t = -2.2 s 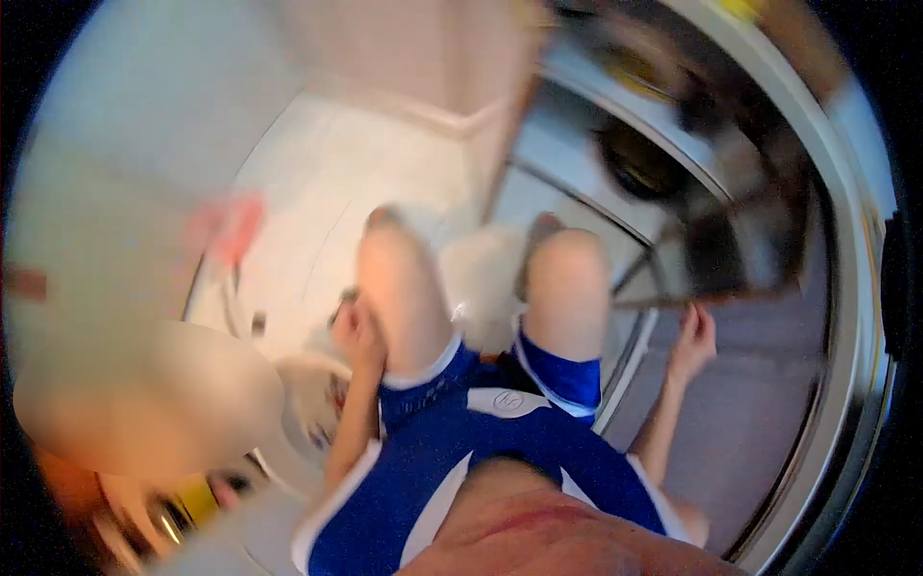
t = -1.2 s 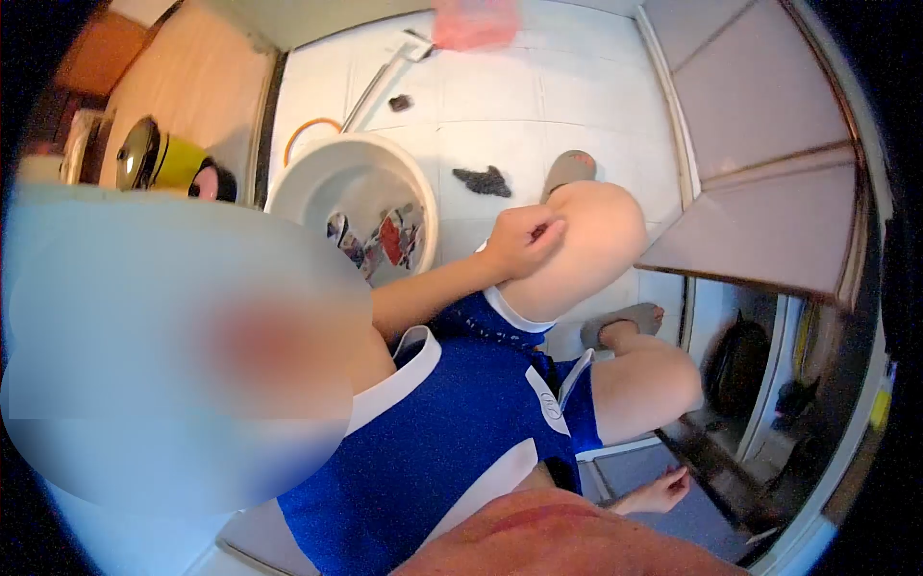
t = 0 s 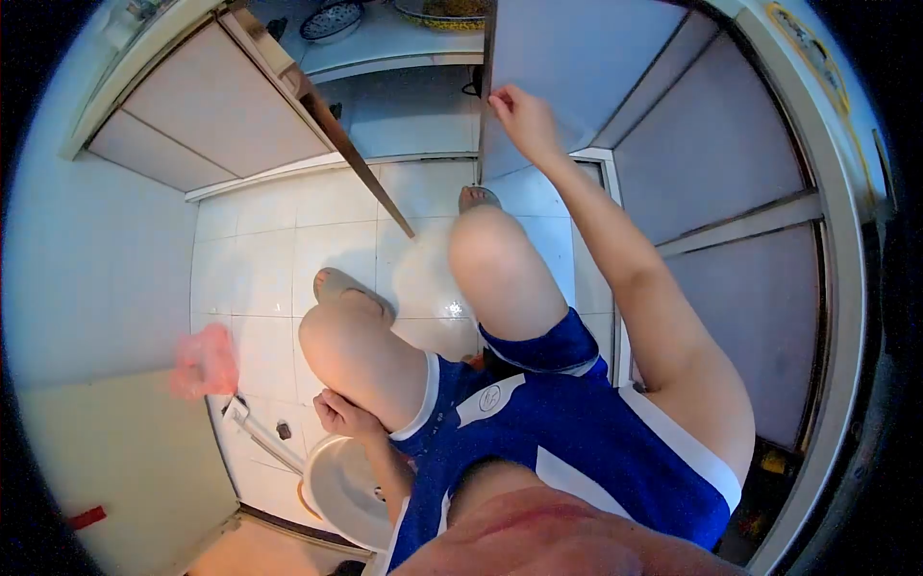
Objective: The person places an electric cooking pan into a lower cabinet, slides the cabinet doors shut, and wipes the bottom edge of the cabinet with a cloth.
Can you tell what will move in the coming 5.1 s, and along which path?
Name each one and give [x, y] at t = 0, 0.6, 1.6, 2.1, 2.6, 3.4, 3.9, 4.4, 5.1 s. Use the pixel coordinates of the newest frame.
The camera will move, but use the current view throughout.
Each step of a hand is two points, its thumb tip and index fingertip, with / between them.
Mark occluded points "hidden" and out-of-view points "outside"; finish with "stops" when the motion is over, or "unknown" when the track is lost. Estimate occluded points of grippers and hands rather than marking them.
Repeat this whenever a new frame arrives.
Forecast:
blue-grey cabinet door with metal trim: [555, 79] [554, 77] [569, 41] stops
pinkish-grey cabinet door with metal trim: [329, 122] [329, 122] [329, 122] [315, 120] [365, 73] [370, 57] [383, 87] stops
right hand: [495, 99]/[497, 97] [484, 65]/[472, 49] [499, 189]/[494, 188] [341, 186]/[372, 175] [447, 79]/[460, 89] [464, 36]/[491, 49] [464, 35]/[478, 36] [462, 26]/[476, 26] [473, 45]/[472, 31]

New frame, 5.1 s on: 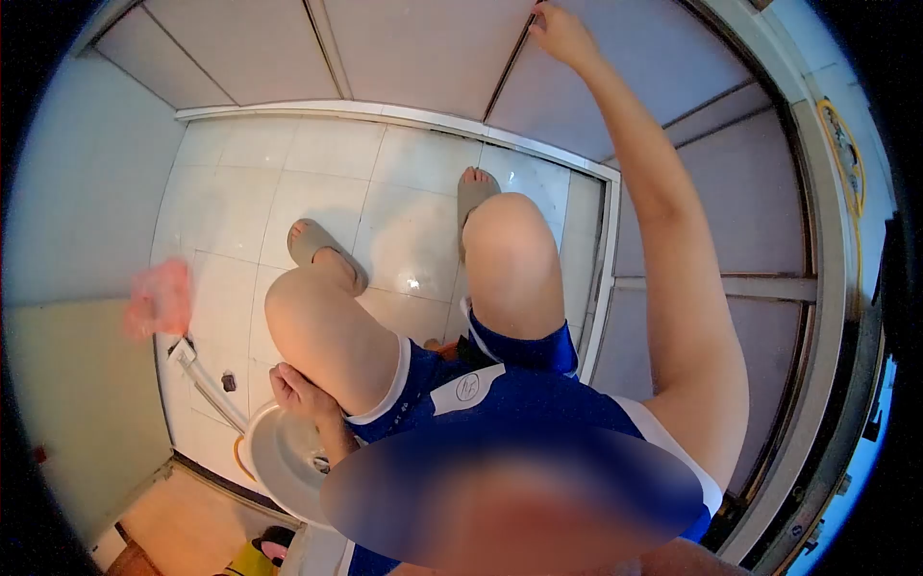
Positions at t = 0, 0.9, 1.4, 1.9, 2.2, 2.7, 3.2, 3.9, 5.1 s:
red and navy patterned cloth: hidden hidden hidden [406, 14] [583, 110] [538, 97] [539, 76] [507, 100] [491, 152]

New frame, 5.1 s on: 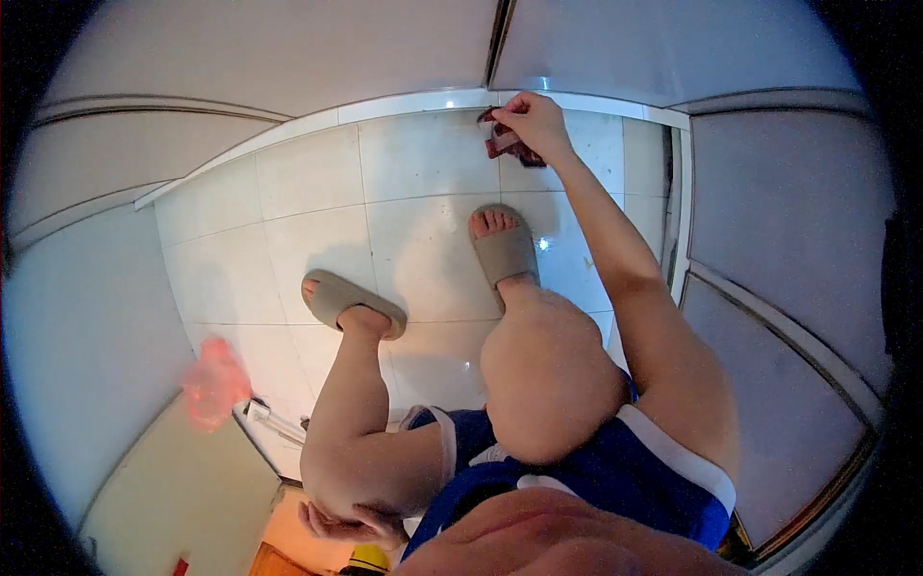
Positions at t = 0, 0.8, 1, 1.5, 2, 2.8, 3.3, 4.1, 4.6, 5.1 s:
red and navy patterned cloth: [508, 138] [490, 145] [486, 125] [473, 118] [477, 116] [483, 97] [489, 74] [485, 115] stops
right hand: [500, 112]/[509, 115] [521, 101]/[516, 104] [514, 97]/[508, 91] [488, 106]/[492, 91] [491, 116]/[495, 90] [508, 105]/[493, 82] [527, 82]/[514, 51] [504, 115]/[502, 94] [498, 103]/[505, 88] [513, 100]/[508, 84]

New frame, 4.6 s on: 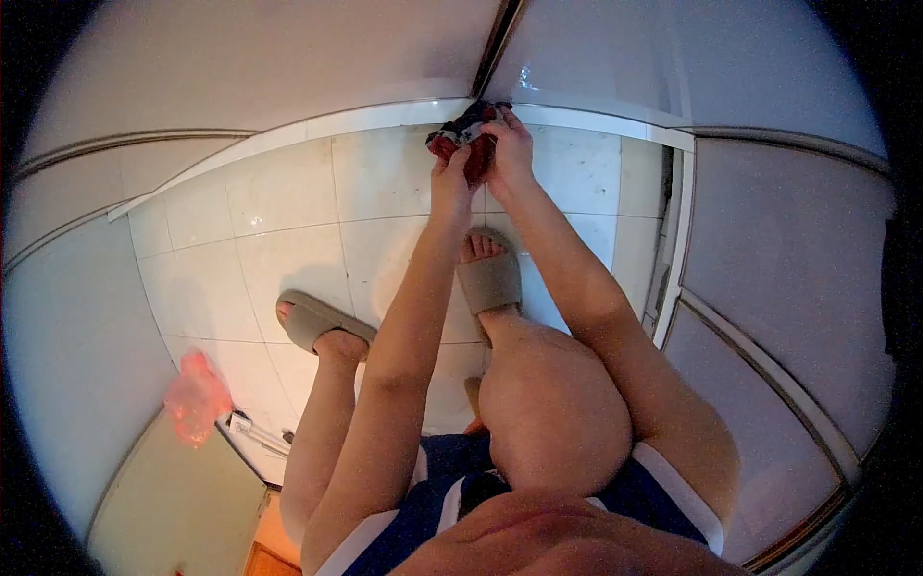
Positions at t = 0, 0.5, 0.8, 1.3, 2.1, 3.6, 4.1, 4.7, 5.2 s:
red and navy patterned cloth: [467, 140] [474, 140] [492, 144] [468, 135] [495, 124] [439, 145] [379, 95] [412, 117] [442, 116]
left hand: [462, 146]/[468, 139] [476, 144]/[476, 136] [492, 148]/[492, 141] [470, 143]/[469, 133] [477, 164]/[480, 154] [430, 139]/[429, 130] [408, 86]/[380, 83] [431, 107]/[419, 108] [471, 113]/[456, 106]
right hand: [485, 123]/[493, 104] [502, 120]/[496, 98] [518, 124]/[519, 107] [493, 111]/[490, 107] [508, 117]/[508, 85] [475, 120]/[469, 111] [502, 114]/[495, 103] [493, 123]/[487, 112] [502, 121]/[496, 108]

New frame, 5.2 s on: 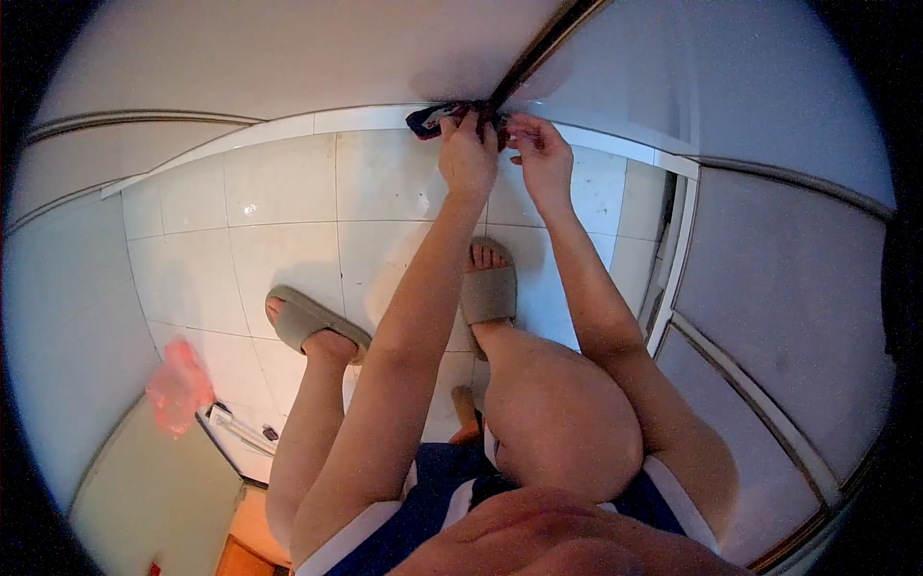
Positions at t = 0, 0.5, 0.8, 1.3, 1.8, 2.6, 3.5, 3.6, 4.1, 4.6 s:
red and navy patterned cloth: [460, 122] [472, 126] [505, 101] [435, 203] [479, 136] [487, 122] [397, 204] [430, 194] [457, 191] [284, 127]
left hand: [490, 123]/[475, 114] [483, 119]/[481, 110] [497, 100]/[500, 87] [393, 186]/[426, 167] [472, 123]/[468, 115] [469, 98]/[481, 100] [361, 197]/[386, 175] [394, 190]/[420, 173] [436, 172]/[445, 167] [259, 127]/[265, 117]
right hand: [520, 134]/[516, 120] [526, 135]/[521, 118] [540, 127]/[537, 110] [517, 139]/[513, 124] [524, 133]/[520, 117] [523, 143]/[521, 123] [525, 149]/[516, 134] [517, 145]/[510, 132] [470, 180]/[465, 161] [493, 163]/[491, 143]

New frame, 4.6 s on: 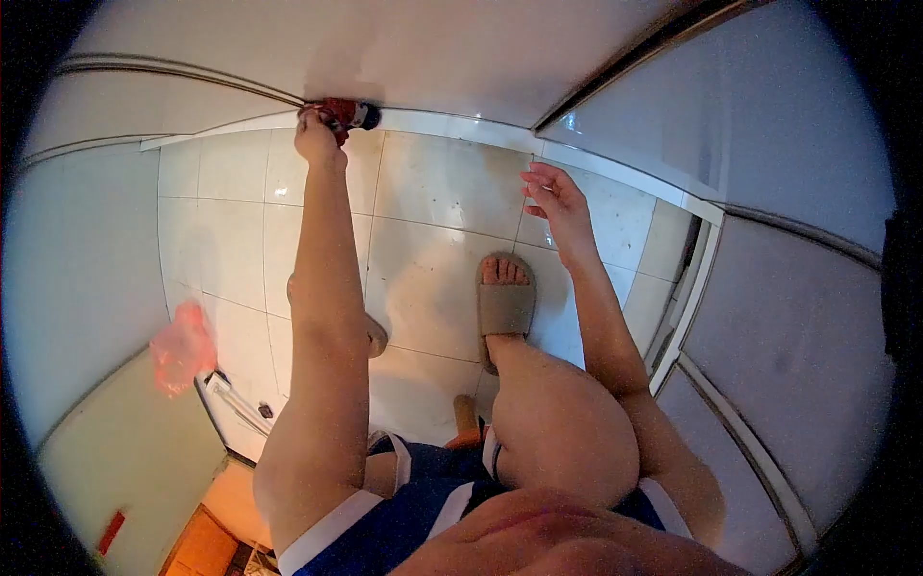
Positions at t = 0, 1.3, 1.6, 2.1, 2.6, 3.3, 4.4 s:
red and navy patterned cloth: [337, 117] [281, 125] [312, 123] [427, 136] [523, 218] [353, 124] [532, 204]
left hand: [314, 111]/[321, 103] [267, 120]/[272, 116] [306, 114]/[306, 116] [433, 131]/[421, 127] [518, 196]/[536, 200] [355, 115]/[351, 116] [522, 191]/[531, 188]
right hand: [534, 184]/[534, 165] [558, 176]/[555, 165] [540, 174]/[537, 163] [536, 179]/[533, 168] [589, 166]/[585, 159] [598, 177]/[593, 167] [577, 182]/[572, 173]

